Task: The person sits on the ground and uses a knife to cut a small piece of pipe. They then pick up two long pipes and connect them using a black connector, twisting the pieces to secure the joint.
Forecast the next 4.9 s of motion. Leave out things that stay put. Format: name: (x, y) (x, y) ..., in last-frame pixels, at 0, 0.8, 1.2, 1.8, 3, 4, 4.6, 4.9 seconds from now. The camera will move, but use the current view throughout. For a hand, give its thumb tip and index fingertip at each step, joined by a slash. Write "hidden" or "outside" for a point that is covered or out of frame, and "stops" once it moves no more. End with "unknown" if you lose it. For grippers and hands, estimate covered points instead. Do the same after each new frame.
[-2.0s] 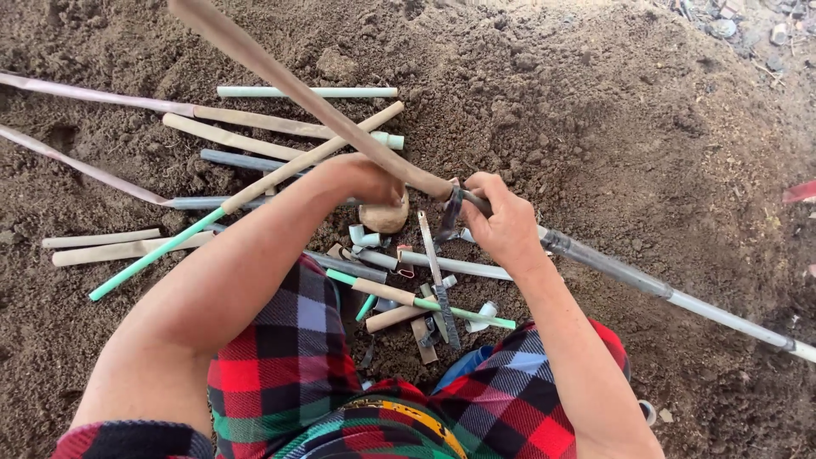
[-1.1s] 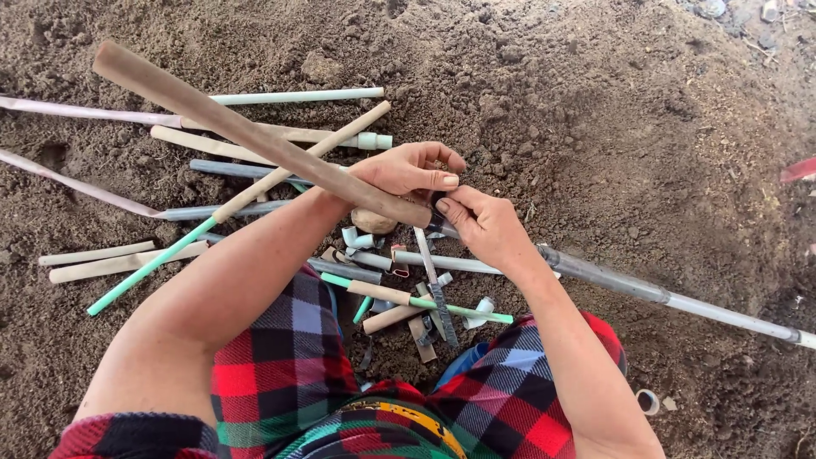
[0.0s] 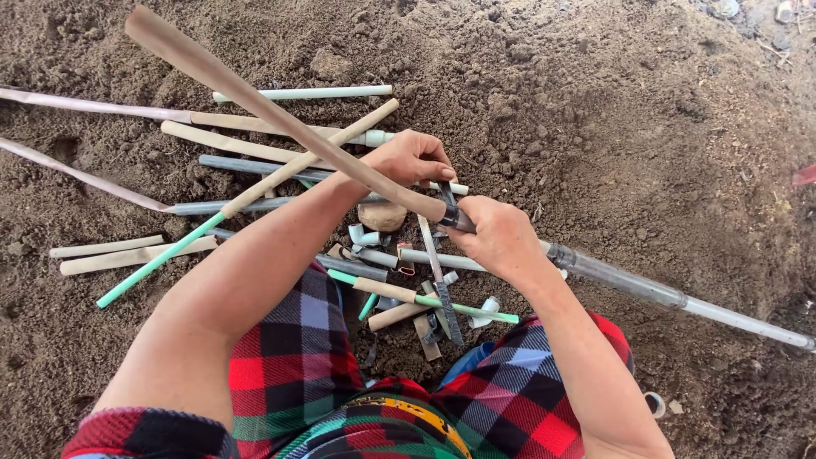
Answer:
long gray pipe assembly with tan hose end: (553, 252) (575, 238) (575, 222) (556, 230) (544, 246) (549, 249) (549, 255) (553, 256)
black rubber strip: (447, 200) (448, 217) (470, 222) (476, 226) (455, 176) (463, 158) (457, 184) (455, 179)
left hand: (451, 177)/(449, 175) (425, 242)/(424, 239) (466, 274)/(462, 275) (485, 260)/(479, 281) (464, 209)/(452, 183) (461, 168)/(458, 163) (439, 186)/(450, 182) (451, 194)/(448, 175)
right hand: (446, 234)/(464, 227) (479, 215)/(474, 189) (484, 201)/(481, 173) (458, 200)/(455, 175) (453, 190)/(450, 211) (450, 216)/(455, 205) (449, 222)/(450, 214) (449, 222)/(450, 216)

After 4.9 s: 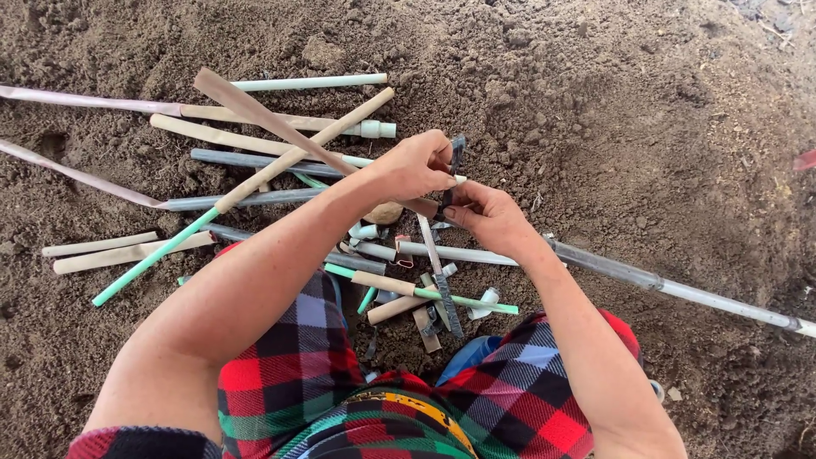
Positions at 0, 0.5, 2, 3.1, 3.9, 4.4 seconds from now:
long gray pipe assembly with tan hose end: (553, 246) (553, 247) (553, 250) (545, 251) (538, 251) (552, 245)
black rubber strip: (453, 168) (448, 173) (444, 202) (441, 178) (429, 177) (418, 244)
left hand: (450, 184)/(445, 164) (449, 178)/(440, 161) (453, 182)/(454, 171) (455, 135)/(461, 115) (424, 130)/(432, 115) (463, 182)/(478, 187)
right hand: (447, 213)/(449, 207) (447, 213)/(449, 207) (450, 220)/(448, 209) (446, 241)/(448, 222) (444, 240)/(433, 204) (447, 238)/(451, 225)

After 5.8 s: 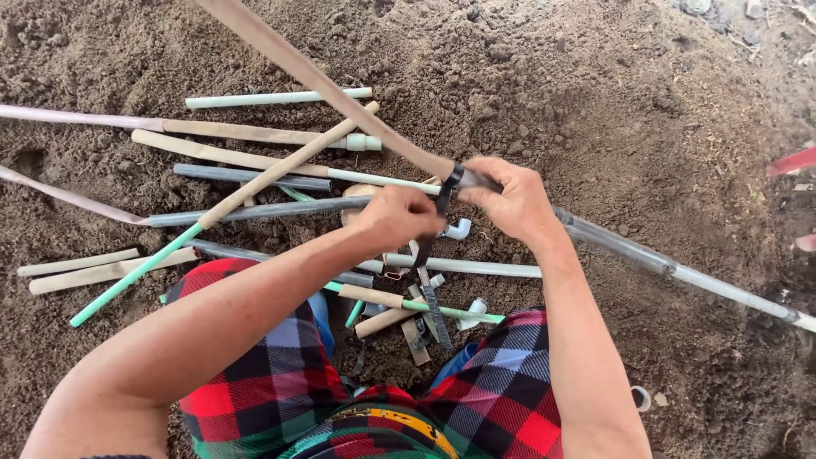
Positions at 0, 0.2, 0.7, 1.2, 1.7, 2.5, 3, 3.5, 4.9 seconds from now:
long gray pipe assembly with tan hose end: (564, 219) (585, 192) (577, 214) (576, 218) (572, 216) (570, 219) (537, 210) (489, 167) (499, 170)
black rubber strip: (440, 208) (464, 245) (436, 216) hidden hidden hidden hidden hidden hidden
left hand: (441, 228)/(437, 225) (462, 272)/(458, 262) (427, 231)/(426, 217) (368, 263)/(371, 237) (418, 233)/(403, 210) (442, 149)/(432, 151) (461, 172)/(450, 173) (381, 102)/(380, 112) (414, 134)/(402, 139)
right hand: (456, 193)/(461, 165) (487, 167)/(492, 146) (486, 199)/(491, 175) (483, 202)/(489, 179) (481, 204)/(483, 179) (478, 208)/(483, 187) (439, 193)/(445, 179) (513, 194)/(521, 192) (494, 189)/(505, 165)

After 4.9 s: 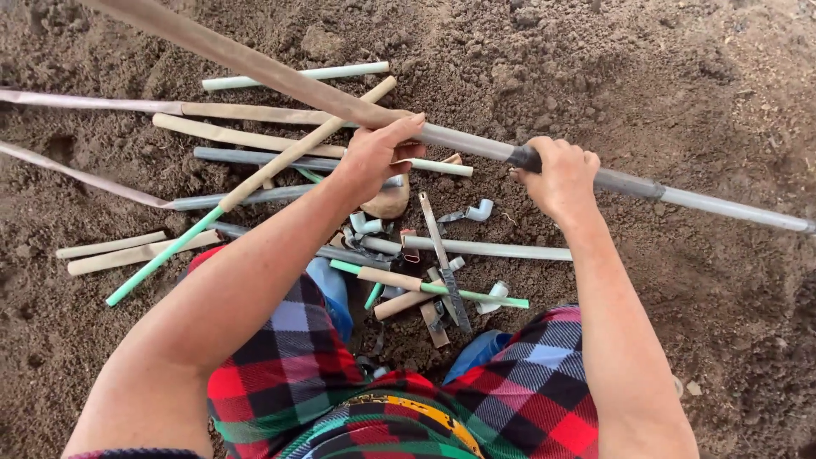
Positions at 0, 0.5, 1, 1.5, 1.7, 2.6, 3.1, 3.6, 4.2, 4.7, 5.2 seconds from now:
long gray pipe assembly with tan hose end: (520, 157) (531, 147) (524, 150) (529, 150) (527, 150) (529, 145) (514, 138) (485, 134) (426, 151) (436, 155) (447, 149)
left hand: (429, 120)/(416, 124) (427, 114)/(424, 107) (433, 109)/(421, 111) (430, 112)/(419, 103) (431, 115)/(420, 103) (417, 120)/(413, 100) (393, 109)/(386, 89) (355, 95)/(345, 73) (425, 130)/(420, 127) (431, 140)/(414, 144) (432, 145)/(423, 145)
right hand: (515, 176)/(527, 151) (519, 166)/(532, 136) (508, 168)/(523, 135) (510, 162)/(542, 142) (509, 165)/(535, 136) (515, 155)/(533, 138) (511, 159)/(525, 132) (517, 160)/(524, 128) (451, 176)/(463, 148) (454, 176)/(466, 148) (460, 173)/(472, 143)

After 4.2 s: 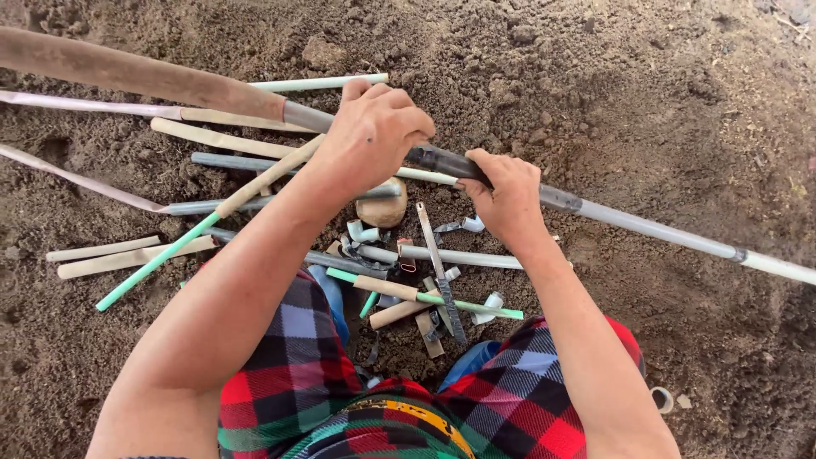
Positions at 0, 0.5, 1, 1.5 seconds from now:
long gray pipe assembly with tan hose end: (431, 157) (440, 161) (452, 155) (440, 154)
left hand: (431, 136)/(426, 133) (435, 146)/(419, 149) (438, 151)/(429, 151) (448, 190)/(447, 129)

